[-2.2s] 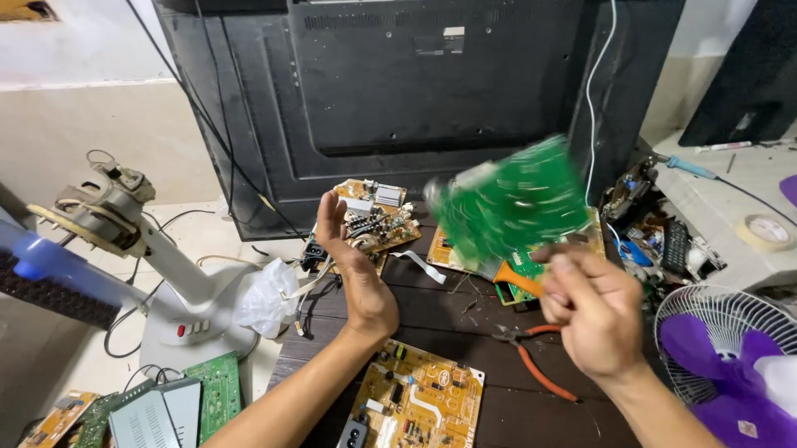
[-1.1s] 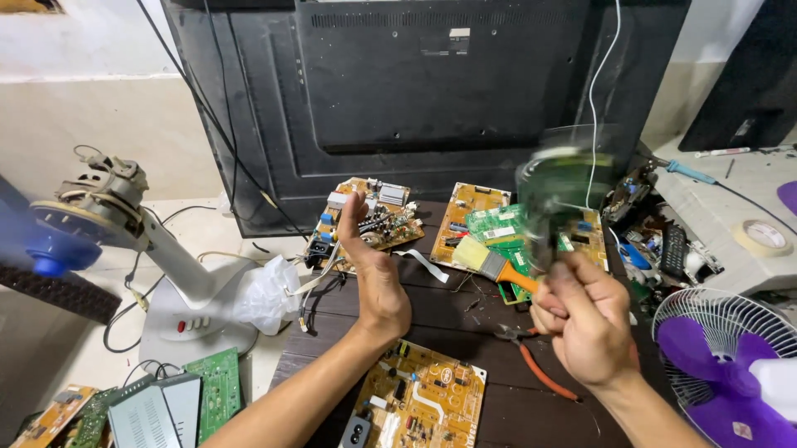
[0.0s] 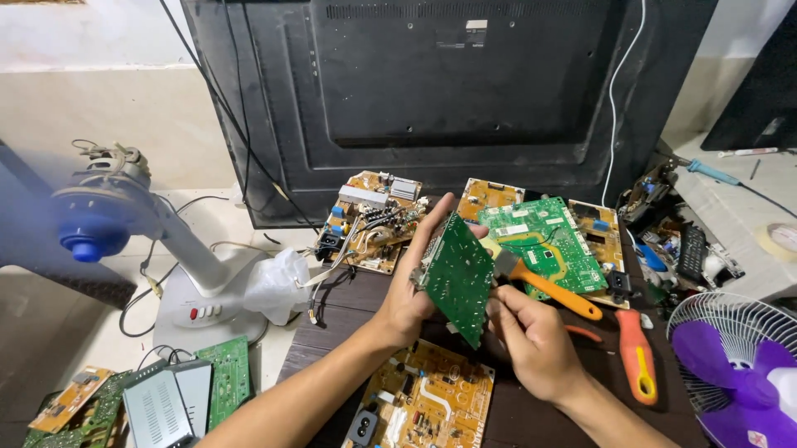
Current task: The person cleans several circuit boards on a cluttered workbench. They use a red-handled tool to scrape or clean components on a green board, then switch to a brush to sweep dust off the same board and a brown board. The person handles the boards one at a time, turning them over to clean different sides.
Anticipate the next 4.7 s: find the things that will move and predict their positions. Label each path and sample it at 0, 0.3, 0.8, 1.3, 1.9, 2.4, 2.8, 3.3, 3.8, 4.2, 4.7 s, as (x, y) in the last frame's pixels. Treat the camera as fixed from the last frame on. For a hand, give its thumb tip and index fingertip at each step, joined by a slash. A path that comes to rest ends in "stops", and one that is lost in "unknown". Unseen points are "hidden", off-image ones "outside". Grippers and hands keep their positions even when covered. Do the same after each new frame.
small green circuit board: (457, 276) (446, 271) (409, 247) (386, 222) (496, 275) (454, 270) stops
red-handled screwdriver: hidden hidden (471, 310) (514, 297) (560, 283) (524, 290) (511, 290) (508, 307) (503, 288) (499, 244) (527, 262)
left hand: (424, 303)/(451, 195) (411, 289)/(434, 189) (345, 231)/(423, 188) (346, 210)/(385, 187) (478, 276)/(472, 263) (463, 274)/(460, 256) (463, 269)/(467, 241) (465, 269)/(470, 240) (466, 267)/(468, 238) (465, 265)/(464, 250) (465, 262)/(473, 241)
right hand: (492, 304)/(496, 333) (486, 308)/(481, 333) (471, 324)/(451, 300) (502, 308)/(502, 303) (528, 277)/(525, 276) (509, 295)/(501, 271) (501, 294)/(488, 271) (501, 307)/(484, 293) (501, 294)/(491, 271) (478, 247)/(488, 235) (474, 246)/(490, 256)

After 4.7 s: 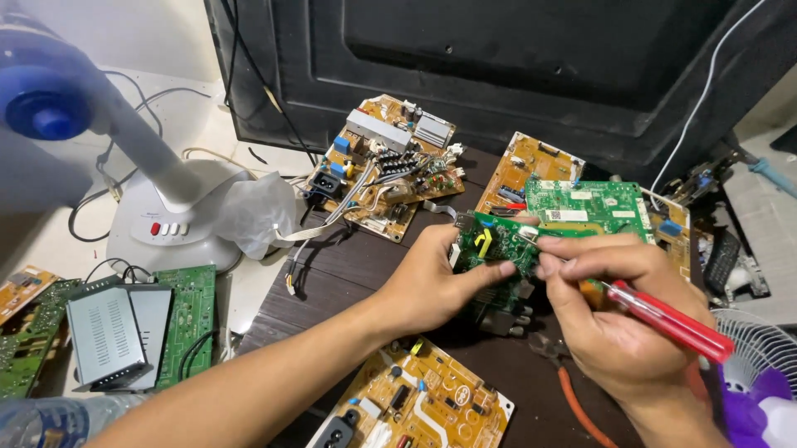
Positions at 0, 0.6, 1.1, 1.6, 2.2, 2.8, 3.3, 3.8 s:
red-handled screwdriver: (629, 299) (610, 305) (609, 303) (651, 314) (630, 292) (625, 298) (627, 297) (615, 303)
left hand: (518, 266)/(532, 235) (523, 271)/(529, 265) (521, 269)/(530, 258) (509, 258)/(506, 244) (512, 257)/(501, 260) (512, 255)/(498, 259) (496, 233)/(476, 264) (481, 219)/(484, 254)
right hand: (543, 251)/(567, 273) (545, 264)/(563, 292) (538, 257)/(562, 290) (591, 268)/(607, 292) (575, 272)/(604, 275) (573, 276)/(595, 285) (569, 272)/(591, 278) (564, 259)/(570, 276)

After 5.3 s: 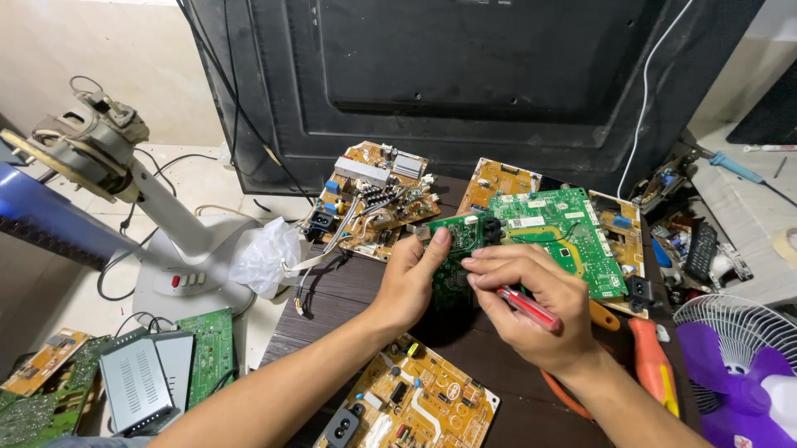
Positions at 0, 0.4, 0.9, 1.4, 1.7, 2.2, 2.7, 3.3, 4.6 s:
small green circuit board: (457, 261) (457, 261) (457, 261) (459, 259) (458, 259) (457, 258) (456, 258) (461, 258) (443, 246)
red-handled screwdriver: (513, 299) (512, 295) (523, 291) (529, 290) (519, 299) (509, 301) (517, 298) (515, 298) (501, 287)
left hand: (445, 231)/(436, 268) (428, 225)/(421, 264) (430, 220)/(441, 265) (460, 230)/(452, 264) (455, 231)/(451, 262) (456, 224)/(457, 255) (456, 219)/(462, 249) (462, 211)/(474, 240) (429, 214)/(437, 222)
right hand: (468, 279)/(477, 286) (468, 279)/(476, 280) (483, 265)/(487, 281) (488, 267)/(493, 280) (474, 276)/(481, 288) (467, 281)/(471, 291) (470, 276)/(476, 288) (472, 279)/(477, 289) (469, 282)/(471, 286)

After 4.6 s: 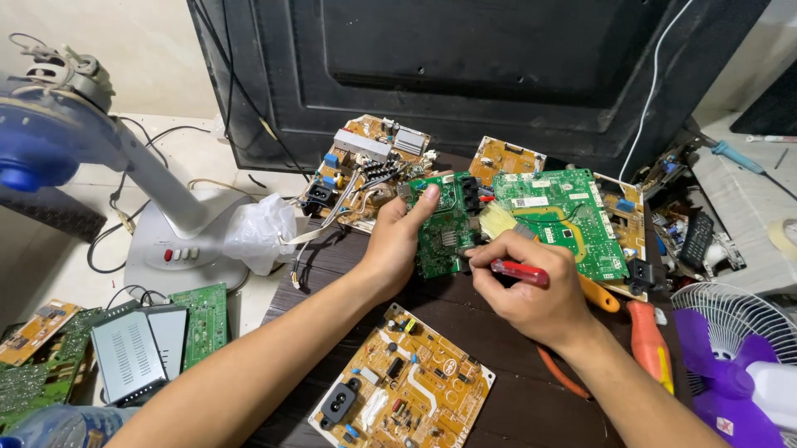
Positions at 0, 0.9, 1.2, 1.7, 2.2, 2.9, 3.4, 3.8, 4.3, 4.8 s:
small green circuit board: (445, 225) (446, 226) (448, 226) (448, 227) (452, 226) (453, 227) (459, 239) stops
red-handled screwdriver: (506, 268) (511, 265) (529, 252) (515, 260) (516, 267) (508, 271) (547, 268) (476, 270) (460, 279) (462, 281)
left hand: (431, 192)/(438, 201) (430, 198)/(438, 204) (441, 191)/(449, 198) (447, 189)/(456, 195) (458, 228)/(452, 211) (459, 224)/(462, 196) (461, 226)/(466, 204) (442, 221)/(442, 227) (447, 222)/(429, 239) (446, 223)/(432, 241)
right hand: (473, 262)/(475, 265) (474, 255)/(476, 260) (488, 247)/(492, 248) (484, 250)/(482, 255) (482, 252)/(481, 261) (489, 263)/(476, 267) (507, 265)/(490, 267) (475, 264)/(459, 246) (481, 258)/(454, 247) (467, 265)/(459, 252)

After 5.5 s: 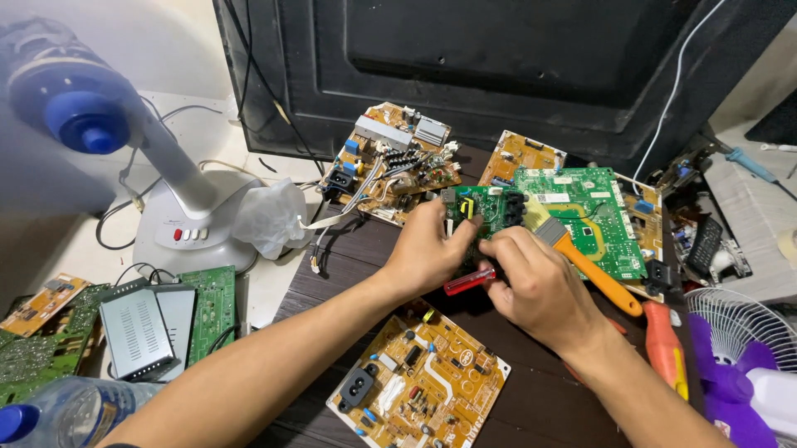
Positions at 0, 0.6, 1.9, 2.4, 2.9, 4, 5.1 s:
small green circuit board: (482, 227) (471, 215) (460, 215) (449, 204) (454, 209) (452, 192) (479, 205)
red-handled screwdriver: (476, 279) (644, 241) (571, 285) (570, 296) (584, 287) (566, 255) (543, 246)
left hand: (472, 218)/(456, 233) (446, 200)/(436, 190) (466, 195)/(456, 159) (446, 184)/(428, 151) (439, 191)/(429, 159) (444, 183)/(427, 153) (437, 150)/(459, 151)
right hand: (495, 267)/(481, 251) (630, 235)/(608, 205) (519, 265)/(532, 274) (525, 267)/(514, 255) (570, 284)/(570, 284) (523, 238)/(530, 244) (529, 247)/(534, 242)

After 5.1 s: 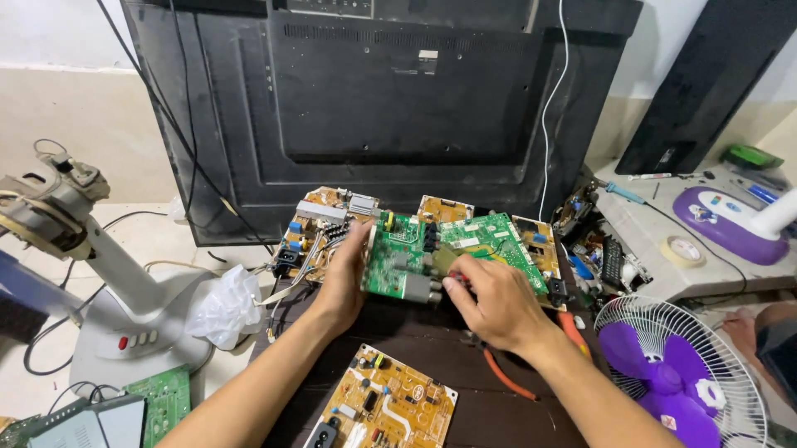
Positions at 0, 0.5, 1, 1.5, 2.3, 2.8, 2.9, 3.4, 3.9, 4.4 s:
small green circuit board: (402, 258) (556, 197) (505, 185) (418, 246) (402, 237) (414, 243) (418, 249) (398, 285) (414, 394) (443, 377)
red-handled screwdriver: (461, 281) (516, 235) hidden hidden (455, 297) (565, 317) (560, 333) (535, 414) (543, 446) hidden
orange-handled brush: (451, 261) (451, 261) (451, 261) (451, 261) (451, 261) (451, 261) (451, 261) (451, 261) (523, 305) outside
left hand: (359, 220)/(382, 218) (312, 221)/(373, 215) (327, 219)/(381, 216) (395, 248)/(388, 213) (370, 223)/(376, 207) (387, 229)/(379, 223) (400, 236)/(390, 229) (383, 269)/(373, 253) (391, 392)/(388, 363) (423, 374)/(427, 349)
right hand: (447, 284)/(453, 279) (519, 246)/(496, 268) (535, 237)/(514, 256) (451, 278)/(451, 294) (442, 292)/(466, 322) (559, 323)/(557, 311) (535, 355)/(518, 340) outside/(542, 420) (538, 319)/(544, 300) outside

